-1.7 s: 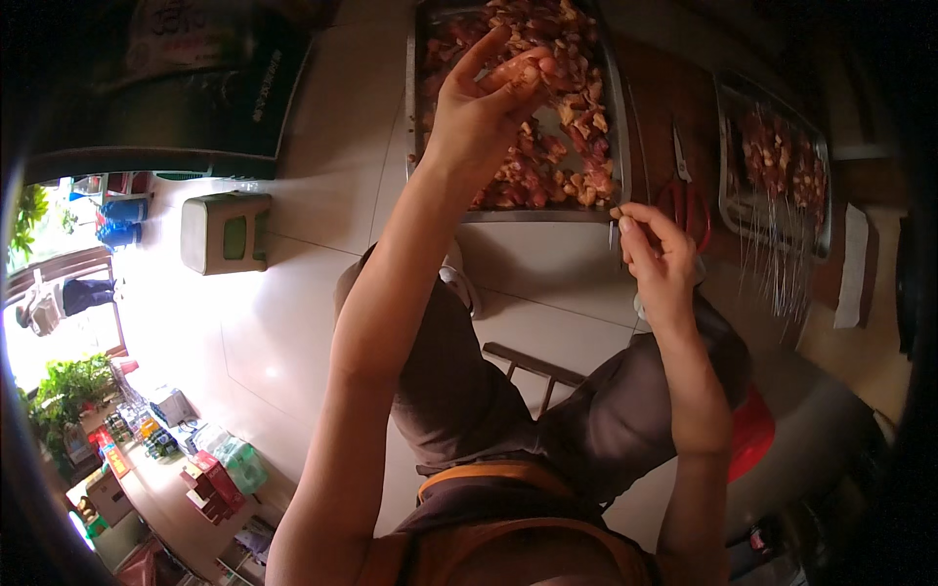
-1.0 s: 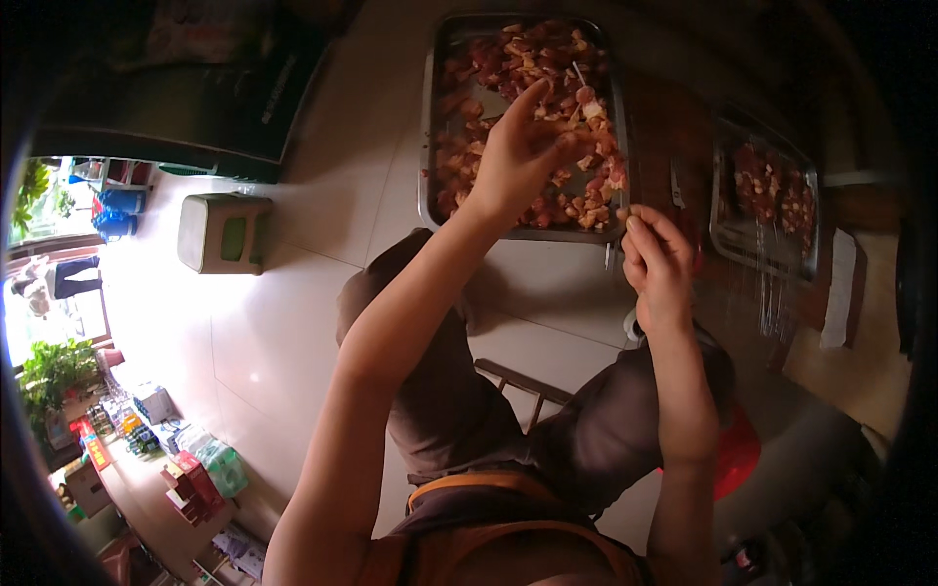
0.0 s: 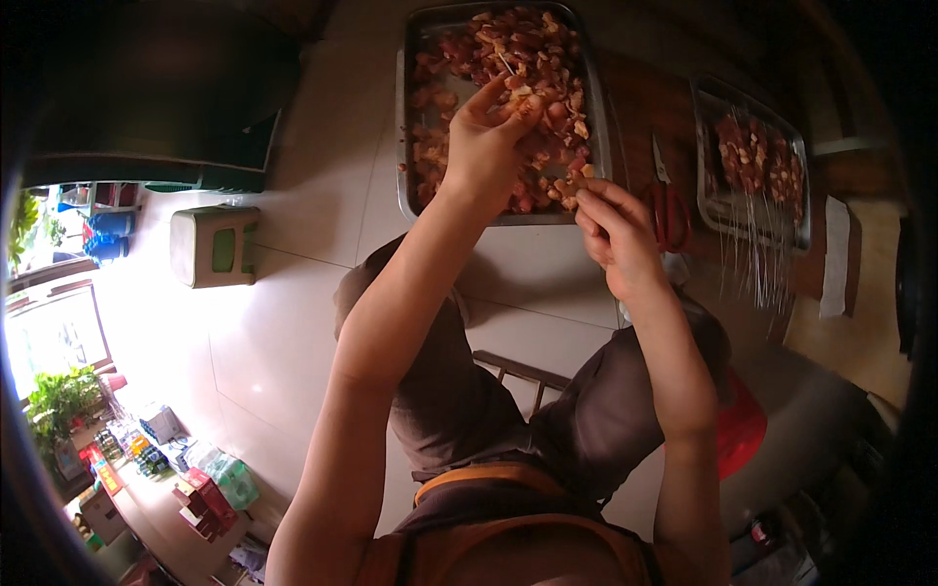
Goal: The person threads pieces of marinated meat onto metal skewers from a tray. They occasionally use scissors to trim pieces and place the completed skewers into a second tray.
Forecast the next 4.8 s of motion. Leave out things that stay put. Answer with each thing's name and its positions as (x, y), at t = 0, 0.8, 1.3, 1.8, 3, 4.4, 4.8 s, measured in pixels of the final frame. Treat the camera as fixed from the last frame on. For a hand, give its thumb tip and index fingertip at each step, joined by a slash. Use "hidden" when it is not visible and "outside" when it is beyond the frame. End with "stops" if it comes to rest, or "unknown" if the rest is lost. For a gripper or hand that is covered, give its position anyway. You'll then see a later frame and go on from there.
metal skewer loaded with meat: (554, 135) (756, 160) (739, 167) (739, 167) hidden hidden hidden
metal meat skewer: hidden hidden hidden hidden hidden (550, 201) (591, 219)
left hand: (532, 103)/(526, 79) (452, 136)/(463, 77) (454, 101)/(444, 55) (451, 100)/(446, 57) (529, 88)/(508, 77) (518, 86)/(574, 81) (498, 79)/(550, 72)
right hand: (584, 194)/(574, 192) (762, 184)/(766, 174) (643, 208)/(648, 208) (639, 222)/(644, 212) (614, 269)/(620, 274) (583, 240)/(579, 241) (613, 235)/(604, 220)

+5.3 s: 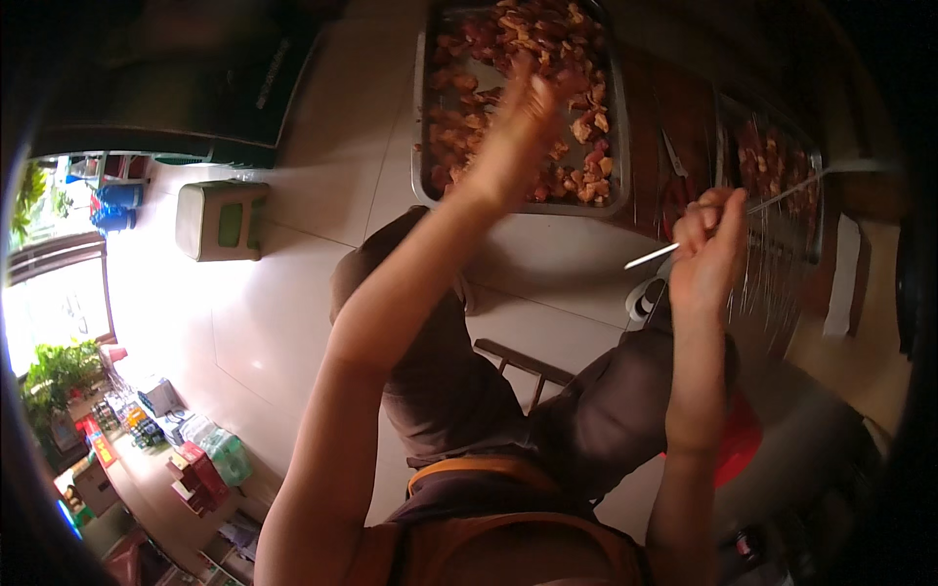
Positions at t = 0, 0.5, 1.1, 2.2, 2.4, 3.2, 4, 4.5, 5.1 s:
metal meat skewer: (740, 214) (690, 165) (620, 173) (600, 176) (595, 168) (639, 166) (609, 191) (630, 180) (662, 170)
bare metal skewer: hidden (719, 169) (661, 173) (612, 165) (612, 155) (662, 167) (626, 179) (653, 177) (684, 175)
pink meat chunk: hidden hidden (528, 96) (529, 86) (565, 111) (631, 136) (597, 171) (621, 157) (655, 146)
left hand: (540, 82)/(527, 60) (519, 125)/(542, 70) (528, 104)/(530, 74) (525, 93)/(531, 65) (563, 120)/(569, 99) (549, 145)/(564, 88) (524, 80)/(529, 52) (499, 78)/(495, 50) (518, 111)/(533, 72)
right hand: (737, 189)/(708, 197) (690, 187)/(667, 173) (641, 216)/(630, 197) (621, 217)/(619, 197) (617, 213)/(616, 192) (651, 202)/(638, 194) (633, 231)/(627, 218) (650, 220)/(643, 204) (673, 214)/(666, 197)

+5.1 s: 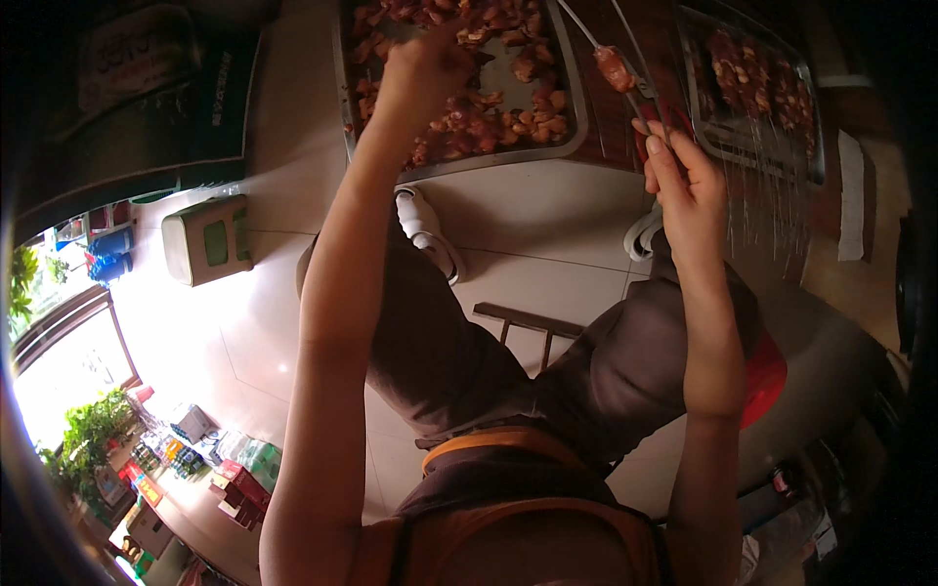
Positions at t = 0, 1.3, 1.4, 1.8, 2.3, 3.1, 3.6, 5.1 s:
metal meat skewer: (627, 94) (567, 122) (566, 121) (558, 122) (546, 113) (565, 90) (566, 98) (544, 106)
bare metal skewer: (654, 97) (586, 120) (585, 120) (572, 118) (559, 111) (594, 87) (595, 90) (556, 105)
pink meat chunk: (614, 69) (550, 103) (550, 102) (544, 103) (529, 90) (554, 69) (555, 78) (529, 89)
small fatty meat piece: hidden (454, 41) (453, 43) (460, 46) (492, 61) (538, 50) (539, 55) hidden
reddish meat chunk: hidden hidden hidden hidden hidden hidden (430, 44) (463, 52)
left hand: (458, 62)/(467, 19) (450, 37)/(458, 14) (449, 38)/(457, 16) (453, 51)/(462, 30) (487, 65)/(495, 48) (399, 54)/(380, 11) (422, 44)/(422, 11) (480, 50)/(490, 39)
right hand: (648, 142)/(638, 124) (603, 165)/(598, 151) (605, 162)/(601, 147) (587, 168)/(580, 148) (577, 151)/(572, 132) (594, 130)/(580, 120) (596, 140)/(582, 128) (571, 144)/(566, 123)

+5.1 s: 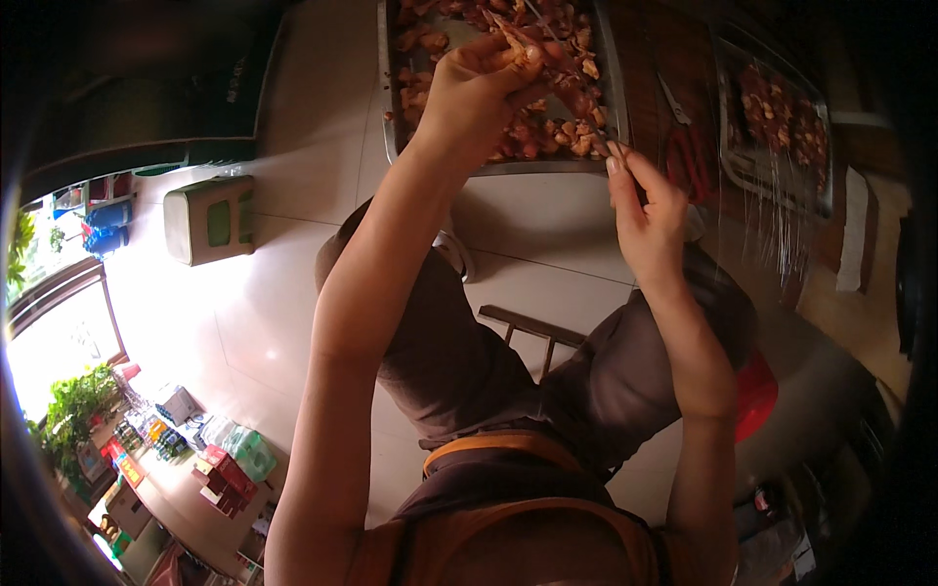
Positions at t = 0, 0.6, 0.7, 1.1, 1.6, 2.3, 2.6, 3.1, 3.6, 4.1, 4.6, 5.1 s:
metal meat skewer: (588, 120) (581, 114) (585, 117) (587, 128) (593, 117) (587, 118) (637, 108) (632, 113) (605, 134) (599, 132) (599, 134) (588, 137)
bare metal skewer: (599, 120) (603, 107) (601, 111) (603, 121) (614, 111) (613, 113) (662, 105) (656, 112) (624, 128) (615, 128) (615, 130) hidden
pink meat chunk: (576, 101) (573, 99) (577, 106) (584, 120) (588, 105) (623, 102) (636, 102) (631, 108) (606, 136) (604, 138) (603, 140) (593, 143)
small fatty meat piece: hidden hidden hidden hidden hidden hidden (628, 86) (621, 91) (594, 121) (592, 122) (592, 124) (580, 128)
reddish meat chunk: (519, 56) (528, 60) (502, 45) (489, 30) (552, 69) (551, 78) (614, 55) (603, 59) (578, 94) (573, 99) (571, 101) (554, 102)
left hand: (537, 57)/(546, 47) (533, 57)/(538, 33) (508, 41)/(511, 17) (488, 32)/(489, 13) (558, 71)/(555, 52) (550, 75)/(549, 51) (429, 27)/outside (495, 77)/(510, 26) (480, 22)/outside (477, 27)/outside (488, 34)/(488, 6) (477, 46)/(481, 18)
right hand: (611, 160)/(607, 139) (602, 149)/(590, 140) (600, 155)/(588, 145) (612, 165)/(603, 155) (613, 152)/(604, 147) (612, 147)/(597, 151) (648, 152)/(632, 143) (646, 158)/(630, 144) (633, 175)/(623, 160) (631, 177)/(624, 162) (629, 177)/(624, 158) (621, 183)/(615, 166)

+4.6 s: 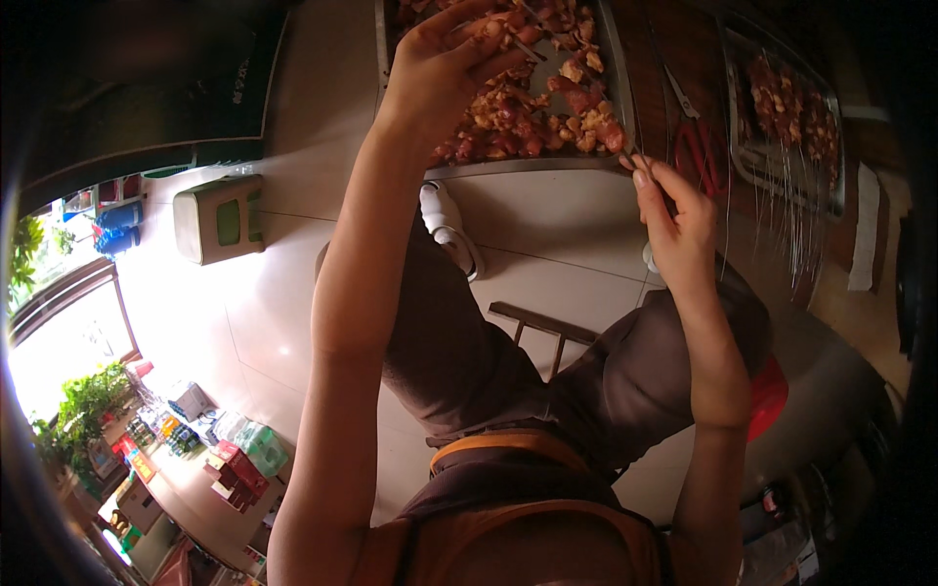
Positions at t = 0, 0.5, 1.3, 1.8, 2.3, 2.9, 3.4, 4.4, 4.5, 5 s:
metal meat skewer: (605, 129) (594, 132) (597, 111) (589, 115) (605, 104) (653, 100) (648, 111) (603, 122) stops
bare metal skewer: (621, 125) hidden hidden hidden (624, 100) (676, 99) (673, 107) (626, 119) stops
pink meat chunk: (610, 135) (599, 138) (597, 111) (591, 118) (605, 104) (654, 101) (650, 111) (608, 128) stops
small fatty meat piece: (598, 119) (585, 123) hidden hidden hidden (644, 86) (639, 95) hidden hidden hidden
reddish meat chunk: (576, 95) (558, 97) hidden hidden (585, 72) (633, 69) (625, 76) hidden hidden hidden
fatty meat chunk: (484, 31) (479, 33) (536, 61) (499, 25) (571, 57) (620, 48) (610, 54) (574, 74) (571, 76) (575, 82)
marinated meat chunk: hidden hidden hidden hidden hidden hidden (503, 14) (487, 11) (481, 9) (490, 7)
left hand: (487, 29)/outside (476, 41)/(481, 12) (529, 56)/(531, 33) (487, 30)/(495, 12) (484, 48)/outside (504, 54)/outside (499, 17)/outside outside outside (480, 8)/outside
right hand: (637, 173)/(632, 153) (628, 179)/(623, 162) (624, 155)/(619, 134) (616, 159)/(612, 139) (629, 147)/(622, 137) (672, 144)/(662, 128) (669, 155)/(658, 140) (636, 172)/(628, 153) stops

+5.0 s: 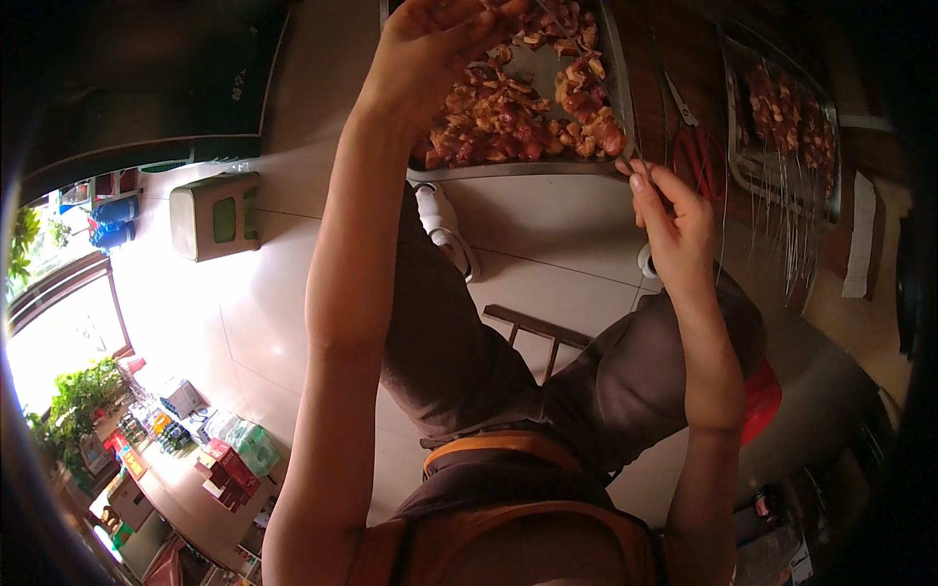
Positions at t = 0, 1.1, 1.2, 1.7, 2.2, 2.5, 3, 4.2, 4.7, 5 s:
marinated meat chunk: (495, 12) (534, 38) (529, 30) (485, 13) (529, 29) (502, 9) (501, 8) (483, 7) (496, 12) (508, 26)
left hand: (486, 12)/outside (530, 35)/outside (527, 34)/outside (484, 9)/outside (524, 29)/outside (497, 9)/outside (483, 2)/outside outside (495, 7)/outside (512, 27)/outside

